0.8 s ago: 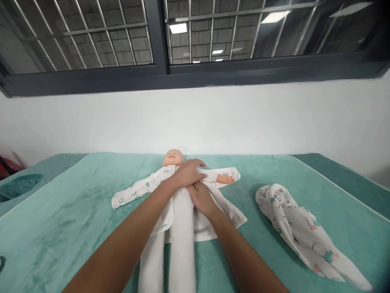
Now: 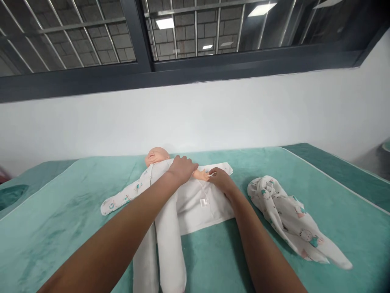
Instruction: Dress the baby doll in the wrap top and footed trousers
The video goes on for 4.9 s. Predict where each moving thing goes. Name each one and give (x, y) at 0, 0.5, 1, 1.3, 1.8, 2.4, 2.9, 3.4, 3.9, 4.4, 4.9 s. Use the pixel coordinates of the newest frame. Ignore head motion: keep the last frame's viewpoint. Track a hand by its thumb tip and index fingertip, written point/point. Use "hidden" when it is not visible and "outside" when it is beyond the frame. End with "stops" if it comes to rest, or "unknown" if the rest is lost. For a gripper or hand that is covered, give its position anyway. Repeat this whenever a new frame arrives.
baby doll: (163, 199) (166, 200) (167, 215) stops
white printed wrap top: (183, 199) (181, 192) (162, 191) (158, 192) (157, 198) (140, 215) stops
white printed trousers: (289, 218) (289, 218) (289, 218) (289, 218) (289, 218) (201, 232) (216, 280) (174, 261) outside outside outside
left hand: (186, 173)/(192, 172) (195, 172)/(196, 167) (163, 163)/(168, 165) (163, 164)/(161, 162) (152, 204)/(156, 198) outside/(181, 223) outside/(171, 267) (69, 281)/(114, 233) unknown
right hand: (206, 178)/(208, 176) (195, 170)/(194, 163) (175, 201)/(169, 203) (168, 221)/(156, 225) (205, 211)/(205, 199) (188, 219)/(184, 207) (193, 259)/(170, 255) outside/(154, 215) unknown

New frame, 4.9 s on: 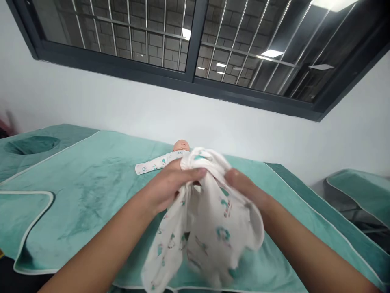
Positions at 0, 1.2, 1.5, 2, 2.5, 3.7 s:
baby doll: (182, 155) (182, 155) (182, 155) (215, 181) (213, 179) (194, 181)
white printed trousers: (204, 218) (190, 253) (196, 251) (196, 228) (191, 224) (185, 215)
left hand: (209, 171)/(211, 173) (193, 230)/(195, 231) (205, 246)/(211, 228) (203, 201)/(203, 199) (196, 201)/(197, 195) (204, 177)/(199, 181)
right hand: (220, 177)/(205, 177) (203, 238)/(195, 238) (209, 228)/(201, 224) (212, 201)/(205, 198) (212, 199)/(202, 192) (199, 193)/(196, 190)

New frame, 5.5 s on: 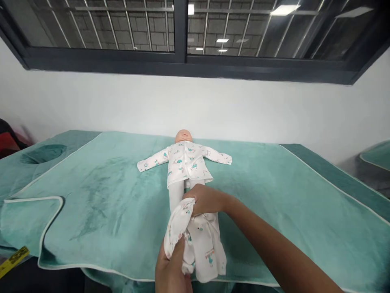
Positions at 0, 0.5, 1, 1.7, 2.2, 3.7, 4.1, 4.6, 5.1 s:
white printed trousers: (196, 238) (188, 243) (185, 232) (183, 205) (181, 213) (187, 213) stops
left hand: (180, 230)/(174, 223) (174, 238)/(168, 227) (171, 217)/(170, 213) (170, 177)/(169, 178) (172, 213)/(171, 182) (185, 177)/(185, 169) (155, 162)/(156, 166) (171, 192)/(172, 190) (172, 192)/(171, 196)
right hand: (188, 214)/(191, 212) (184, 218)/(186, 217) (185, 221)/(181, 208) (188, 184)/(191, 183) (185, 196)/(182, 183) (191, 180)/(191, 173) (227, 163)/(224, 166) (196, 199)/(201, 198) (207, 188)/(208, 189)

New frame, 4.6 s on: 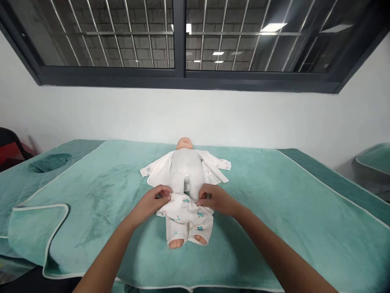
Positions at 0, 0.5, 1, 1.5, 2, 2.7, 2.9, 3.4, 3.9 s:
white printed trousers: (186, 217) (188, 216) (187, 207) (188, 199) stops
left hand: (172, 196)/(173, 195) (174, 197)/(173, 200) (172, 174)/(169, 180) (170, 164)/(168, 169) (173, 174)/(174, 174) (173, 175)/(170, 175) (175, 175)/(172, 176) (174, 174)/(171, 176) (172, 164)/(169, 169)
right hand: (197, 203)/(201, 202) (207, 193)/(208, 194) (200, 175)/(197, 175) (198, 162)/(202, 166) (203, 168)/(206, 173) (202, 165)/(205, 168) (201, 166)/(204, 168) (201, 165)/(204, 169) (202, 168)/(203, 166)

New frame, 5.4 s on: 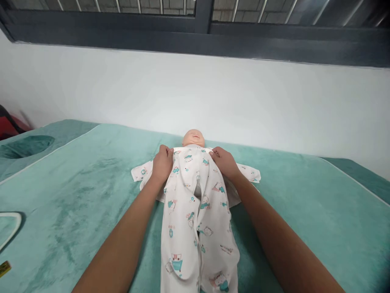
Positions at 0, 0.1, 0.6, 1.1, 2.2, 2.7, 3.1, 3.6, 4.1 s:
white printed trousers: (197, 216) (197, 215) (198, 212) (198, 209) (199, 217) (205, 212) (204, 212) (206, 210) (200, 211)
left hand: (172, 150)/(170, 153) (174, 153)/(173, 155) (179, 154)/(181, 157) (173, 153)/(174, 151) (178, 180)/(181, 177) (186, 176)/(192, 170) (185, 172)/(185, 164) stops
right hand: (211, 153)/(212, 158) (209, 153)/(211, 159) (206, 154)/(206, 156) (206, 148)/(208, 152) (216, 177)/(208, 171) (216, 170)/(212, 163) (214, 169)/(210, 163) (213, 170)/(209, 168) (212, 172)/(207, 172)

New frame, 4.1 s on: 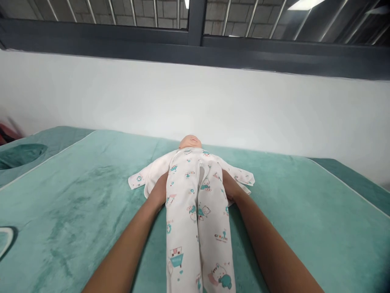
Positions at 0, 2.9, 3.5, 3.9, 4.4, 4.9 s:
left hand: (183, 177)/(184, 171) (184, 171)/(183, 168) (184, 171)/(183, 170) (185, 172)/(183, 171) (179, 176)/(176, 170) (172, 180)/(174, 175)
right hand: (207, 177)/(203, 177) (210, 168)/(208, 171) (215, 168)/(210, 164) (213, 170)/(208, 163) (214, 168)/(212, 165) (226, 190)/(225, 188)

